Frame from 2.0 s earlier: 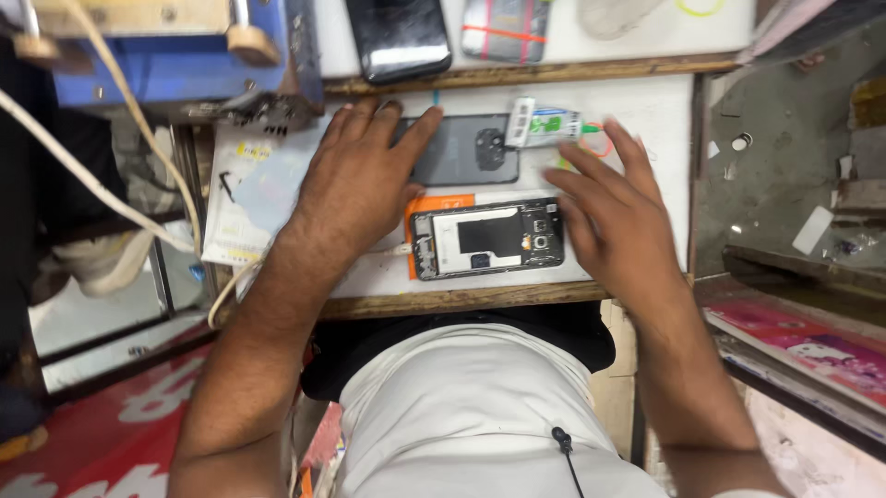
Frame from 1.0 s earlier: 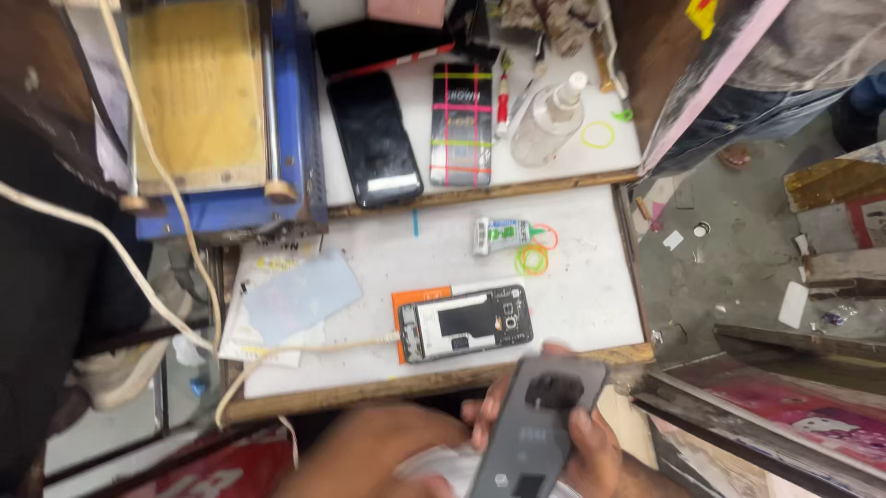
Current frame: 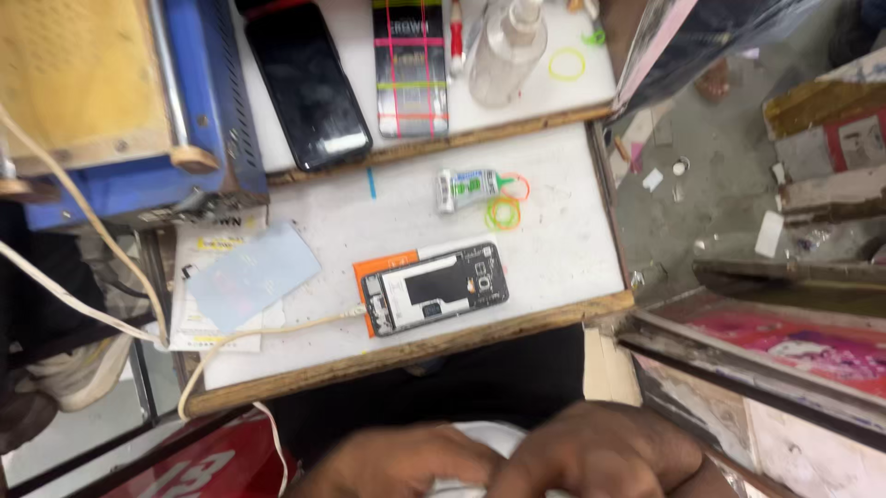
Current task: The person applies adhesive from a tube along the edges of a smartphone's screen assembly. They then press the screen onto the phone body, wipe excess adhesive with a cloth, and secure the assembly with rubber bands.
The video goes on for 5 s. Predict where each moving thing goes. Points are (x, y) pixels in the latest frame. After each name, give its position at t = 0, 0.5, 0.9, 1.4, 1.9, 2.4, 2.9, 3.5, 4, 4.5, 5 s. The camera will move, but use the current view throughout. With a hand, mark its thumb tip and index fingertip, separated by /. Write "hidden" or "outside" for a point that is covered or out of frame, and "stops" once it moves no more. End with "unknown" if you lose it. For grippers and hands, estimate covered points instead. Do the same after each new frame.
grey phone back cover: (417, 392) (268, 429) (464, 300) (472, 296) (469, 294) (470, 295) (458, 296) (454, 293) (441, 292) (450, 287) (456, 293)
smartphone body: (435, 289) (435, 289) (435, 289) (481, 291) (479, 285) (476, 286) (458, 295) (447, 295) (432, 296) (440, 292) (447, 297)
left hand: outside/(486, 483) (425, 466)/(418, 375) (465, 348)/(463, 301) (469, 342)/(468, 291) (470, 341)/(469, 291) (470, 338)/(469, 289) (461, 342)/(462, 292) (400, 321)/(391, 277) (403, 332)/(390, 271) (405, 337)/(391, 271) (409, 342)/(395, 274)
right hand: (595, 470)/outside (683, 366)/(709, 322) (603, 354)/(586, 351) (578, 316)/(572, 300) (526, 312)/(524, 296) (525, 310)/(525, 297) (505, 329)/(501, 287) (494, 321)/(492, 276) (431, 335)/(428, 293) (421, 338)/(415, 294) (504, 324)/(493, 266)

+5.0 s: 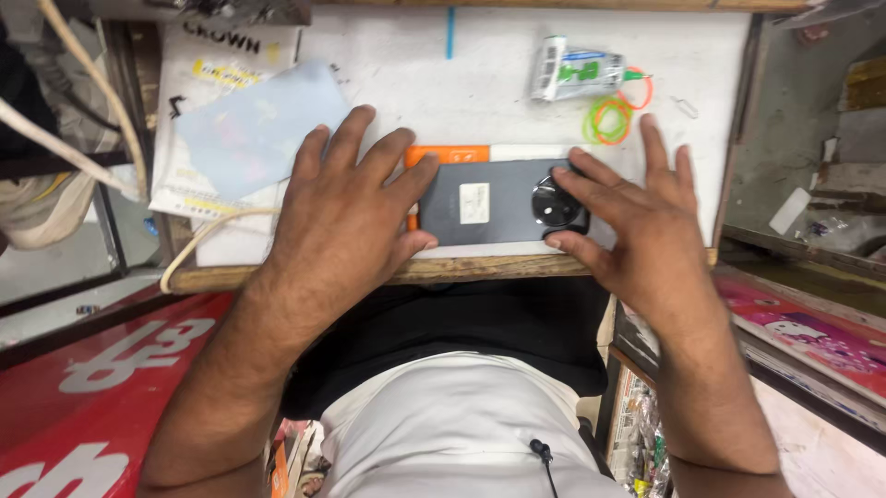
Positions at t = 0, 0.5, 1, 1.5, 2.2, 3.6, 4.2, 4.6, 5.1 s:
smartphone body: (501, 205) (502, 205) (501, 204) (506, 214) (606, 193) (627, 268) outside (506, 215) (514, 226)
phone screen with printed film: hidden hidden hidden hidden (612, 188) (628, 265) outside (498, 215) (506, 230)
cream charging cable: (208, 228) (208, 228) (208, 228) (208, 228) (208, 228) (336, 334) outside (452, 2) (452, 2)
left hand: (431, 252)/(428, 162) (490, 256)/(495, 160) (476, 249)/(482, 161) (487, 246)/(485, 174) (585, 278)/(604, 236) (197, 356)/(200, 350) outside (533, 226)/(468, 110) (499, 217)/(454, 115)
right hand: (550, 250)/(556, 175) (544, 253)/(550, 180) (534, 252)/(555, 189) (550, 300)/(567, 248) (641, 230)/(557, 159) (699, 271)/(579, 233) outside (518, 268)/(498, 172) (545, 284)/(495, 175)

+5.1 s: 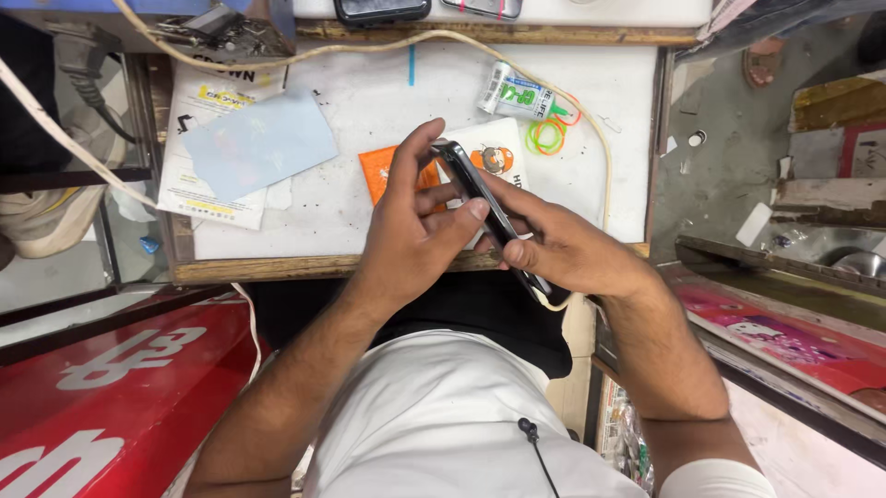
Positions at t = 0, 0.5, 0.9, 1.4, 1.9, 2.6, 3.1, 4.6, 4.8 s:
smartphone body: (491, 214) (497, 217) (504, 219) (512, 199) (531, 182) (524, 179) (518, 188) (526, 203) (516, 214)
phone screen with printed film: (485, 219) (475, 230) (473, 235) (474, 203) (498, 167) (493, 164) (489, 180) (514, 157) (486, 209)
left hand: (478, 207)/(439, 124) (462, 230)/(435, 142) (457, 237)/(434, 148) (467, 230)/(445, 147) (464, 231)/(467, 187) (462, 211)/(459, 206) (470, 210)/(443, 180) (539, 179)/(534, 162) (480, 83)/(473, 91)
right hand: (516, 256)/(475, 175) (521, 261)/(484, 180) (528, 251)/(490, 185) (478, 273)/(535, 150) (479, 261)/(568, 143) (452, 263)/(560, 159) (456, 265)/(559, 161) (462, 268)/(560, 180) (455, 292)/(556, 178)

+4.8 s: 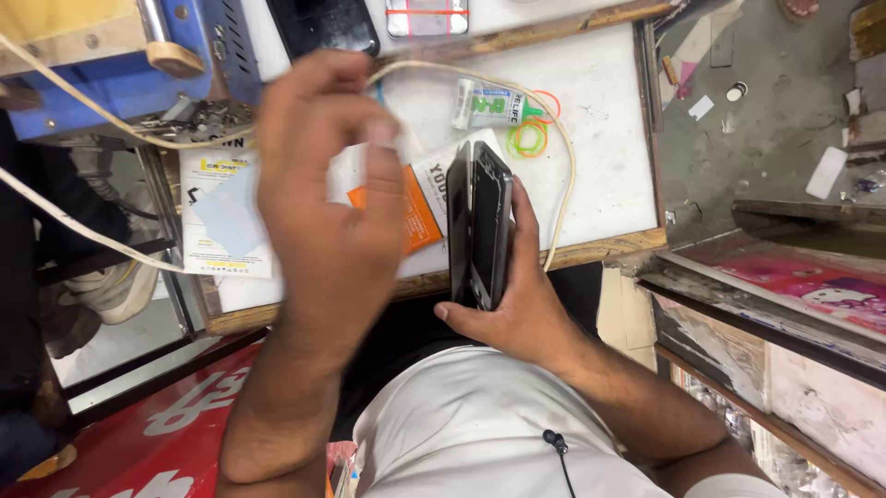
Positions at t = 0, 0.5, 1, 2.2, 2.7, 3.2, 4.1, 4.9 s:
smartphone body: (490, 225) (528, 252) (517, 236) (546, 252) (505, 256) (774, 265) (517, 221) (508, 242)
phone screen with printed film: (460, 225) (486, 263) (516, 233) (516, 236) (488, 222) (765, 224) (507, 191) (500, 212)
cream charging cable: (408, 64) (408, 64) (408, 64) (408, 64) (408, 64) (475, 260) (242, 372) (231, 252)
left hand: (384, 125)/(383, 133) (92, 344)/(63, 322) (437, 330)/(389, 248) (516, 334)/(485, 208) (470, 327)/(445, 185) (447, 270)/(461, 253) (223, 412)/(196, 377) (377, 262)/(349, 192)
right hand: (444, 310)/(522, 183) (507, 348)/(473, 224) (559, 291)/(474, 220) (547, 188)/(535, 124) (572, 178)/(546, 149) outside/(851, 194) (610, 153)/(573, 146) (591, 184)/(554, 164)

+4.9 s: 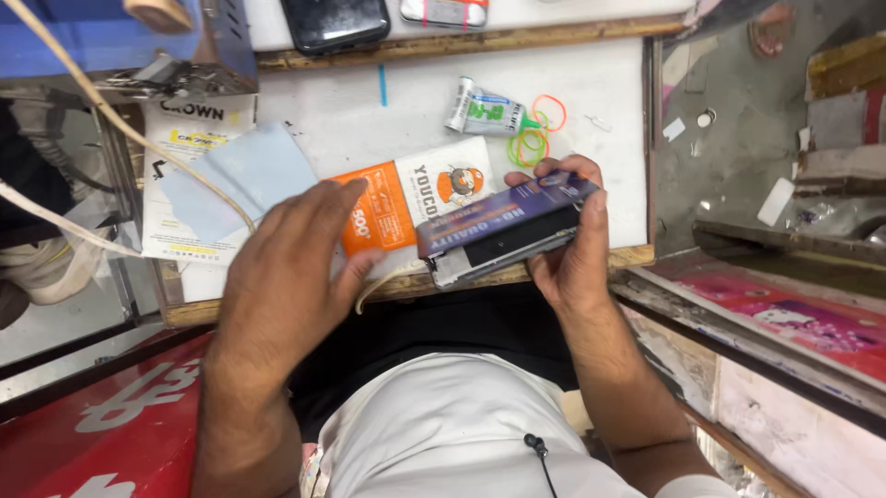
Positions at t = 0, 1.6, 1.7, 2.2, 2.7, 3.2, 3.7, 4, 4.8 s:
phone screen with printed film: (505, 214) (509, 204) (510, 203) (514, 208) (506, 212) (497, 208) (508, 207) (518, 205) (523, 211)
adhesive tube with green nozzle: (486, 111) (486, 111) (486, 111) (415, 120) (292, 282) (333, 293) (381, 302) (404, 294) (422, 297)
right hand: (603, 194)/(563, 169) (606, 183)/(561, 161) (608, 184)/(563, 163) (611, 184)/(569, 162) (598, 188)/(558, 167) (592, 174)/(555, 161) (607, 189)/(567, 165) (614, 196)/(576, 167) (615, 205)/(577, 175)

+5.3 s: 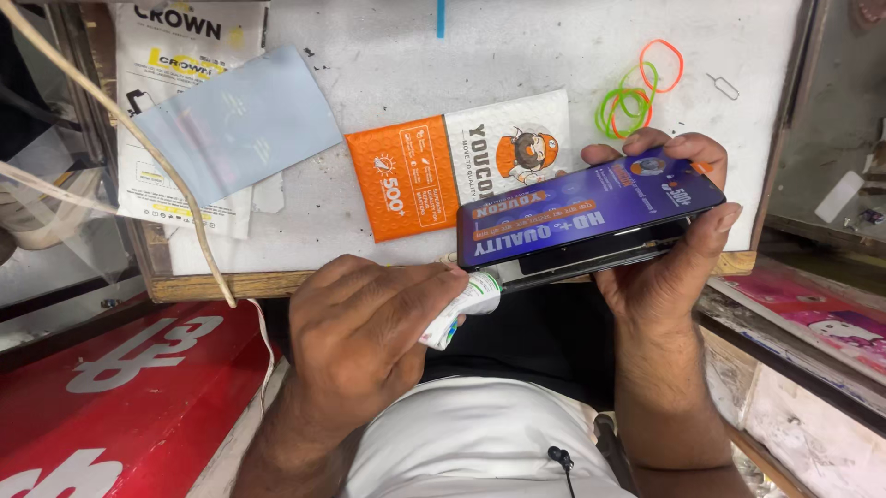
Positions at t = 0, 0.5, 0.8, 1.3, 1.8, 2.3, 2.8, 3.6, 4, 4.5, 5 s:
smartphone body: (592, 255) (592, 252) (593, 251) (594, 254) (593, 257) (597, 254) (603, 255) (616, 253) (615, 255) (601, 257) (625, 252)
adhesive tube with green nozzle: (461, 304) (480, 312) (484, 310) (500, 310) (517, 311) (534, 310) (558, 307) (607, 302) (597, 307) (574, 315) (646, 305)
left hand: (417, 301)/(455, 269) (446, 300)/(476, 279) (446, 297)/(476, 279) (472, 295)/(494, 282) (487, 296)/(509, 283) (501, 299)/(524, 282) (517, 295)/(541, 278) (561, 284)/(582, 274) (549, 290)/(571, 280) (534, 298)/(557, 286) (602, 281)/(627, 268)
right hand: (735, 216)/(666, 166) (737, 205)/(659, 167) (742, 205)/(661, 167) (740, 209)/(658, 166) (739, 209)/(655, 167) (734, 212)/(653, 165) (732, 216)/(653, 165) (732, 222)/(651, 167) (734, 223)/(652, 167) (728, 221)/(647, 171) (731, 219)/(643, 172)

